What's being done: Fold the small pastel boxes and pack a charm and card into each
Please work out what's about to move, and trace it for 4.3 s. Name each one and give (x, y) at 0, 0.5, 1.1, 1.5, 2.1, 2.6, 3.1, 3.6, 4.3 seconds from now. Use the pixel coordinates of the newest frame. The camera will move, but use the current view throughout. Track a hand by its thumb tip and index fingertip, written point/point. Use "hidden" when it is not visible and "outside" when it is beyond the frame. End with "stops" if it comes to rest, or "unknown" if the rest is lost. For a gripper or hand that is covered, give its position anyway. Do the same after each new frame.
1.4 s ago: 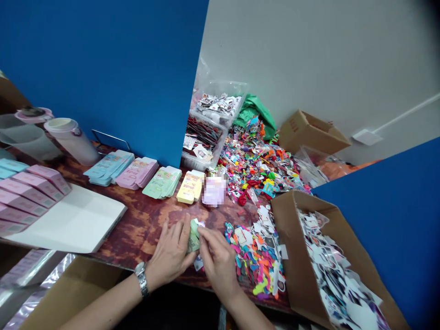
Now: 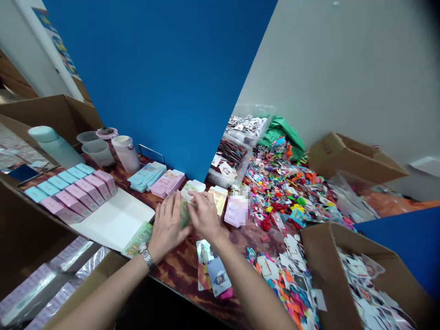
green printed paper box: (187, 204) (205, 237) (211, 243) (217, 242) (199, 241) (199, 242) (208, 248) (213, 255) (224, 263)
dark teal photo card: (205, 251) hidden hidden hidden (209, 249) (209, 241) (204, 244) (209, 249) hidden
small white picture sticker: hidden hidden hidden hidden hidden hidden hidden (277, 273) (261, 275)
left hand: (191, 220)/(180, 193) (204, 243)/(203, 222) (209, 251)/(205, 218) (214, 263)/(206, 222) (204, 253)/(198, 219) (198, 250)/(199, 227) (206, 257)/(205, 230) (210, 264)/(210, 235) (217, 270)/(222, 242)
right hand: (191, 204)/(187, 192) (212, 242)/(206, 232) (216, 245)/(207, 237) (228, 239)/(226, 229) (210, 254)/(216, 240) (227, 248)/(220, 242) (260, 260)/(261, 251) (278, 268)/(275, 267) (263, 274)/(263, 279)

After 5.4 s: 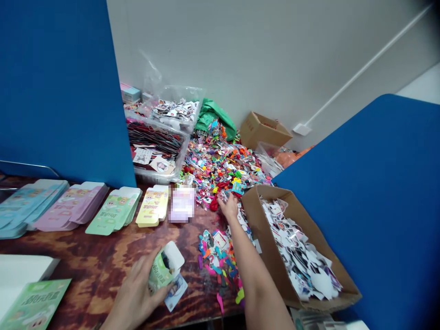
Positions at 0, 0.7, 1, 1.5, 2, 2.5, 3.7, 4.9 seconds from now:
green printed paper box: (164, 268) (165, 268) (156, 260) (146, 265) (143, 270) (139, 283) (134, 282) (131, 282)
red charm: (214, 204) (212, 204) (198, 214) (151, 272) (151, 275) hidden (137, 274) hidden
left hand: (166, 278)/(162, 246) (168, 279)/(162, 248) (160, 269)/(151, 241) (149, 276)/(141, 246) (147, 280)/(142, 249) (147, 283)/(147, 257) (145, 284)/(135, 247) (141, 283)/(124, 247)
right hand: (220, 199)/(229, 193) (211, 204)/(214, 200) (205, 210)/(202, 210) (160, 265)/(153, 268) (161, 258)/(155, 258) (143, 283)/(127, 272) (153, 274)/(136, 267) (139, 280)/(128, 256)

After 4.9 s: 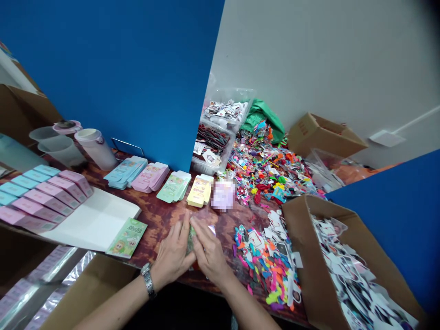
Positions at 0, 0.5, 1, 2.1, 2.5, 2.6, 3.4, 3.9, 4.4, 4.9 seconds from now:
green printed paper box: (191, 237) (193, 237) (194, 238) (191, 238) (187, 236) (185, 233) (136, 253) (136, 247) stops
green printed paper box: (173, 186) (173, 186) (173, 186) (173, 186) (173, 186) (173, 186) (166, 191) (178, 218) (184, 228) (187, 228)
left hand: (194, 243)/(188, 212) (194, 241)/(189, 212) (197, 243)/(191, 211) (190, 246)/(187, 216) (188, 243)/(183, 212) (185, 243)/(180, 211) (168, 217)/(150, 192) (181, 226)/(173, 204) (187, 237)/(182, 209) (183, 233)/(182, 204)
right hand: (196, 238)/(191, 219) (197, 229)/(191, 218) (201, 228)/(195, 217) (199, 237)/(199, 216) (194, 241)/(197, 217) (194, 238)/(197, 214) (173, 187)/(171, 176) (187, 224)/(182, 216) (191, 223)/(188, 220) (190, 238)/(186, 219)

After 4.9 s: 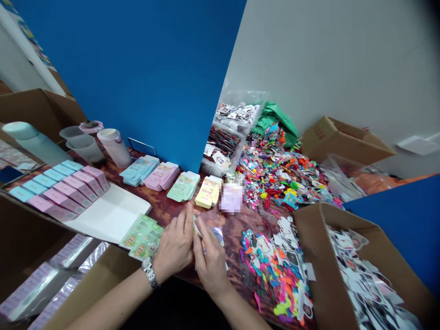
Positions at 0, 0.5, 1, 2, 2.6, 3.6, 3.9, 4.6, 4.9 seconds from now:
green printed paper box: (196, 227) (196, 232) (193, 228) (204, 237) (210, 241) (211, 245) (214, 247) (225, 253) (221, 254)
blue photo card: (214, 265) (214, 265) (216, 250) (219, 231) (214, 237) (215, 241) (218, 243) (228, 250) (226, 248)
small white picture sticker: hidden hidden hidden hidden (264, 244) (254, 254) (264, 274) (253, 260) hidden
left hand: (192, 232)/(193, 204) (204, 250)/(190, 208) (199, 239)/(196, 213) (209, 245)/(203, 223) (212, 251)/(204, 226) (213, 256)/(208, 231) (215, 259)/(210, 232) (221, 261)/(220, 236) (219, 260)/(221, 236)
right hand: (199, 237)/(195, 218) (210, 235)/(208, 224) (215, 253)/(217, 241) (226, 238)/(221, 226) (267, 241)/(267, 239) (255, 249)/(256, 254) (262, 266)/(265, 270) (253, 252)/(254, 253) (229, 251)/(224, 245)

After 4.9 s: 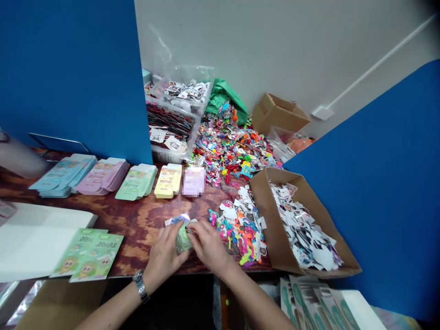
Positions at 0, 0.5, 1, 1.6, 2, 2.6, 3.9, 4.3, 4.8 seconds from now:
green printed paper box: (183, 238) (182, 232) (179, 233) (176, 231) (173, 231) (174, 225) (165, 231) (166, 235) (167, 236)
blue photo card: (188, 231) (184, 229) (181, 228) (180, 225) (176, 225) (176, 218) hidden hidden hidden
red charm: hidden hidden hidden hidden hidden (228, 177) (172, 230) (172, 226) hidden
small orange plastic trinket: hidden hidden (192, 232) (190, 229) (187, 228) (186, 222) hidden hidden hidden
left hand: (186, 243)/(185, 221) (187, 241)/(179, 216) (183, 241)/(178, 215) (182, 237)/(175, 212) (178, 236)/(170, 213) (180, 229)/(171, 207) (171, 238)/(163, 212) (168, 241)/(168, 215) (170, 242)/(170, 215)
right hand: (191, 233)/(186, 229) (195, 239)/(189, 228) (196, 234)/(189, 231) (206, 208)/(201, 204) (226, 172)/(229, 169) (230, 170)/(228, 167) (172, 240)/(169, 225) (174, 231)/(169, 228) (171, 241)/(172, 242)

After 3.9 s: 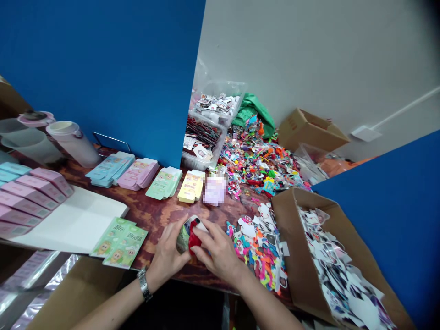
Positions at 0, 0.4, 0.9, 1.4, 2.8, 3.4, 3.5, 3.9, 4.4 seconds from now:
left hand: (191, 244)/(187, 217) (187, 246)/(192, 220) (190, 248)/(193, 221) (193, 249)/(192, 226) (189, 247)/(189, 217) (188, 246)/(184, 213) (189, 247)/(183, 214) (189, 248)/(185, 215) (181, 245)/(179, 211)
right hand: (194, 247)/(192, 231) (197, 237)/(192, 234) (192, 248)/(192, 248) (205, 243)/(199, 232) (200, 240)/(191, 234) (199, 245)/(193, 229) (198, 245)/(194, 227) (187, 246)/(191, 220) (183, 248)/(186, 219)

